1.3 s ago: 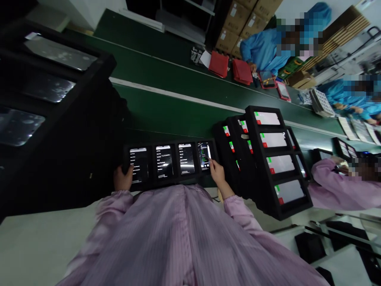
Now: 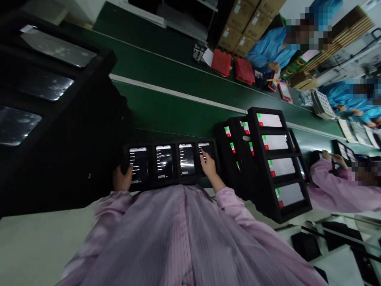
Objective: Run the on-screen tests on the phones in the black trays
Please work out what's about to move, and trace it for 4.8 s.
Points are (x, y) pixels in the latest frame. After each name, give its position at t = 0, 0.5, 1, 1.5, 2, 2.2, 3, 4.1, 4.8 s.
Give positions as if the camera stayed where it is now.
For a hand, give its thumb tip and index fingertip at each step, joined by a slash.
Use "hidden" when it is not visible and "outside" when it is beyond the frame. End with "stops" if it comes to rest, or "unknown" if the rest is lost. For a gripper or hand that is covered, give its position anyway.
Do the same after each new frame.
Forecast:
right hand: (198, 155)/(197, 155) (175, 160)/(171, 157) (173, 161)/(170, 160) (177, 167)/(173, 165) (167, 167)/(164, 160) (164, 165)/(161, 161) (184, 162)/(182, 162) (207, 171)/(202, 166) (186, 175)/(182, 170)

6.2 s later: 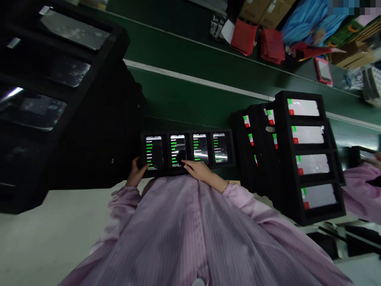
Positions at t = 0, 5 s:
black foam tray with four phones: (188, 151) outside

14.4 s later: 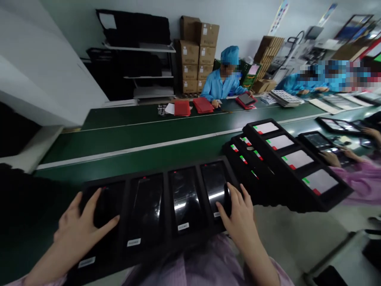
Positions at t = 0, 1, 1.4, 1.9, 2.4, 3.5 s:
left hand: (116, 202)/(97, 187) (124, 196)/(101, 183) (159, 195)/(147, 171) (149, 194)/(142, 174) (116, 241)/(135, 224) (81, 206)/(70, 199)
right hand: (219, 198)/(224, 182) (191, 203)/(193, 187) (184, 204)/(188, 186) (192, 206)/(189, 193) (185, 221)/(183, 216) (197, 214)/(194, 220)

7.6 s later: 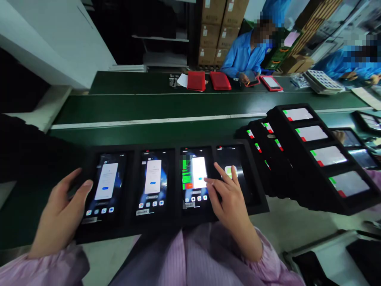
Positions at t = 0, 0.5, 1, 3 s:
right hand: (207, 185)/(197, 184) (188, 195)/(184, 194) (158, 196)/(157, 192) (227, 170)/(219, 164)

